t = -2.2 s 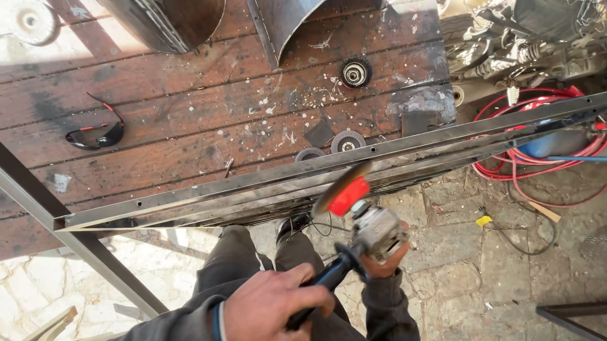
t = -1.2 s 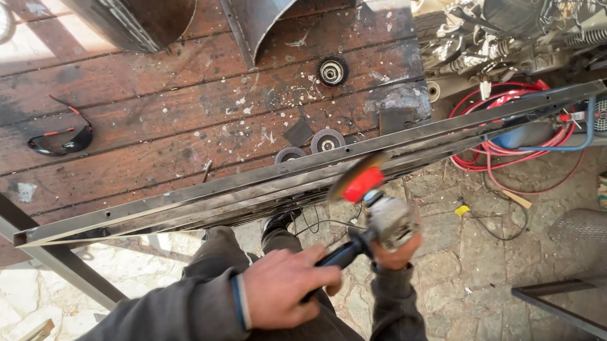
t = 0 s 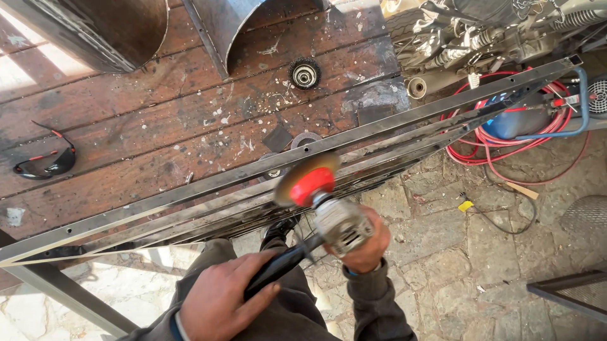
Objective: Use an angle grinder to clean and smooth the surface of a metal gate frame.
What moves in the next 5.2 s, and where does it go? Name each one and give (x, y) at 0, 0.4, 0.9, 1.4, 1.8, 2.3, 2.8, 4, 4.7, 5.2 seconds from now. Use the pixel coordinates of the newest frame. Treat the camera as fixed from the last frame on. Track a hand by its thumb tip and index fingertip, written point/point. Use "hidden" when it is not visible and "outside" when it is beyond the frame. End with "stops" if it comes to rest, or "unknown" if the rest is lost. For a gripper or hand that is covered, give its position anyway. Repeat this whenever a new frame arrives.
angle grinder with red wire cup brush: (340, 224) (349, 221) (336, 230) (320, 242) (234, 277) (256, 263) (276, 254) (193, 278) (208, 275) (79, 302)
left hand: (278, 289)/(279, 249) (291, 287)/(291, 246) (287, 290)/(283, 255) (252, 312)/(255, 271) outside/(188, 309) outside/(194, 303) outside/(210, 299) outside/(129, 338) outside/(137, 339) outside
right hand: (324, 235)/(360, 206) (332, 233)/(365, 205) (325, 241)/(356, 212) (296, 258)/(330, 227) (223, 295)/(255, 253) (251, 282)/(281, 240) (273, 265)/(296, 225) (189, 300)/(211, 253) (213, 289)/(234, 243) (100, 319)/(103, 270)

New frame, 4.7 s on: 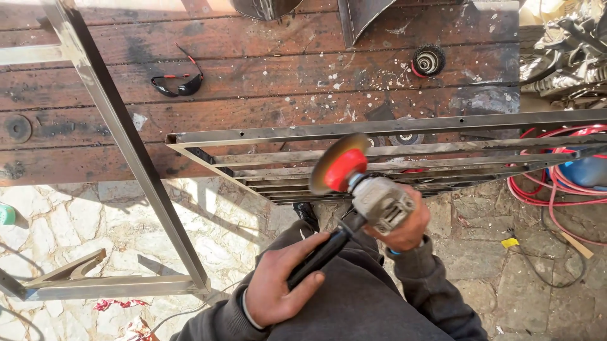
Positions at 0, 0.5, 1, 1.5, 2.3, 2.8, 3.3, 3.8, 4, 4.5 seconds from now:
angle grinder with red wire cup brush: (381, 204) (250, 197) (411, 195) (350, 193) (378, 205) (375, 206) (366, 200) (379, 204) stops
left hand: (320, 279)/(325, 236) (221, 287)/(211, 252) (345, 256)/(352, 216) (311, 260)/(315, 214) (343, 239)/(331, 224) (337, 234)/(324, 219) (336, 232)/(326, 219) (348, 234)/(335, 217) (354, 233)/(343, 216) (356, 232)/(350, 214)
right hand: (361, 224)/(391, 187) (252, 221)/(265, 178) (387, 209)/(422, 182) (345, 207)/(376, 179) (367, 207)/(401, 190) (367, 201)/(399, 188) (363, 201)/(393, 192) (366, 207)/(395, 191) (368, 210)/(403, 191) (363, 212)/(396, 190)

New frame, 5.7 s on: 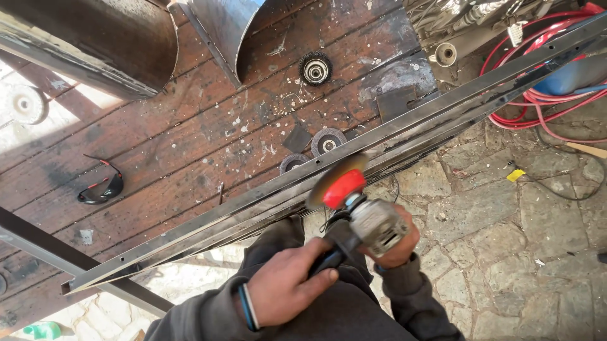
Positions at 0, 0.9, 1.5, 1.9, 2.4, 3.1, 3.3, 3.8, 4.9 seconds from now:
angle grinder with red wire cup brush: (377, 224) (390, 231) (414, 224) (431, 221) (423, 220) (446, 210) (442, 209) (444, 217) (472, 209)
left hand: (332, 282)/(328, 253) (352, 305)/(355, 257) (388, 285)/(386, 257) (396, 282)/(393, 255) (397, 287)/(388, 255) (420, 269)/(411, 252) (415, 268)/(408, 255) (405, 267)/(409, 252) (419, 279)/(410, 250)
right hand: (349, 244)/(377, 209) (381, 244)/(390, 215) (387, 245)/(408, 211) (397, 240)/(423, 205) (394, 243)/(419, 204) (413, 232)/(429, 195) (413, 231)/(435, 192) (409, 234)/(429, 200) (438, 228)/(456, 195)

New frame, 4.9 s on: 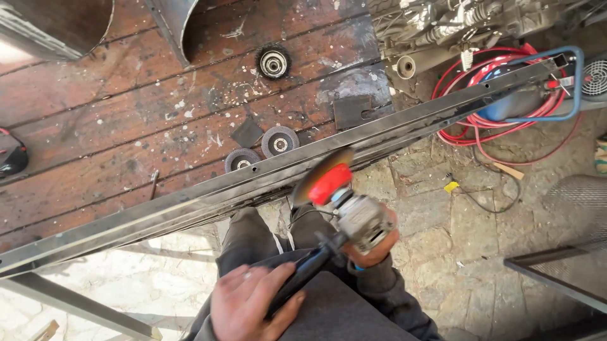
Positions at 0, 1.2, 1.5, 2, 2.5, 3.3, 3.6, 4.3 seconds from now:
angle grinder with red wire cup brush: (362, 222) (365, 222) (358, 227) (341, 228) (370, 215) (383, 206) (393, 205) (394, 202)
left hand: (296, 295)/(287, 265) (291, 310)/(291, 281) (281, 315)/(280, 291) (281, 319)/(287, 299) (293, 299)/(289, 275) (317, 284)/(316, 256) (321, 281)/(323, 250) (332, 278)/(332, 251)
right hand: (334, 238)/(356, 205) (338, 240)/(363, 203) (323, 240)/(356, 204) (329, 238)/(352, 205) (341, 226)/(362, 195) (354, 212)/(365, 194) (362, 212)/(376, 192) (366, 212)/(384, 191)

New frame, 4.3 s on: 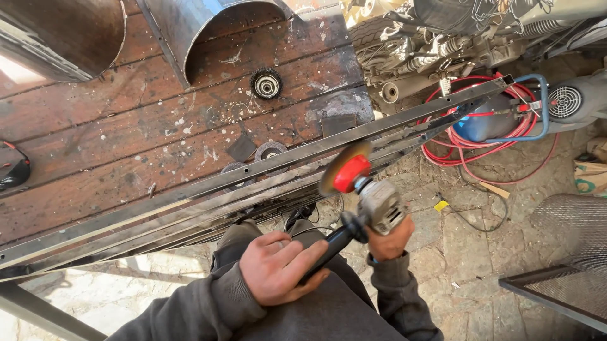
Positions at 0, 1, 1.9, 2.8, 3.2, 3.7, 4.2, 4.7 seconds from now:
angle grinder with red wire cup brush: (380, 206) (375, 211) (373, 205) (398, 193) (398, 190) (379, 202) (381, 216) (410, 217)
left hand: (321, 273)/(321, 245) (312, 277)/(312, 250) (314, 275)/(317, 248) (331, 257)/(339, 241) (322, 254)/(343, 247) (304, 267)/(305, 267) (308, 269)/(321, 271) (337, 272)/(338, 279)
right hand: (356, 218)/(373, 199) (358, 227)/(385, 199) (358, 217)/(378, 188) (371, 209)/(377, 192) (371, 215)/(388, 185) (363, 217)/(388, 182) (364, 224)/(384, 196) (368, 235)/(392, 206)

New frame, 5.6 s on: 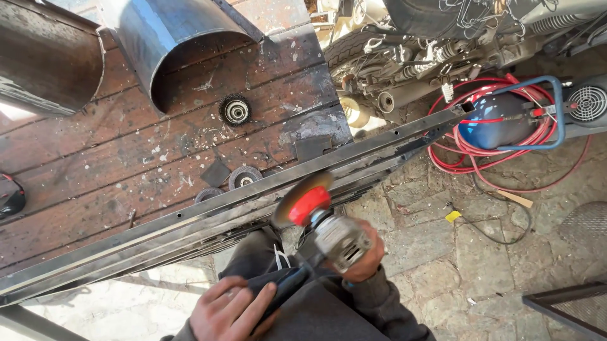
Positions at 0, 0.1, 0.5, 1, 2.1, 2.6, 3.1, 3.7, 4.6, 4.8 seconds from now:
angle grinder with red wire cup brush: (340, 241) (323, 244) (338, 240) (367, 231) (371, 226) (361, 227) (358, 231) (372, 226) (373, 222) (397, 209)
left hand: (271, 308)/(266, 285) (267, 311)/(261, 288) (285, 311)/(278, 287) (293, 306)/(293, 278) (303, 295)/(308, 269) (288, 285)/(307, 274) (291, 285)/(295, 269) (294, 288)/(305, 266) (315, 293)/(317, 259) (327, 283)/(327, 244)
right hand: (318, 256)/(348, 224) (314, 254)/(344, 224) (323, 253)/(351, 220) (337, 245)/(359, 219) (342, 236)/(372, 207) (342, 240)/(369, 209) (342, 240)/(370, 209) (344, 241)/(378, 209) (353, 233)/(380, 204) (365, 224)/(385, 201)

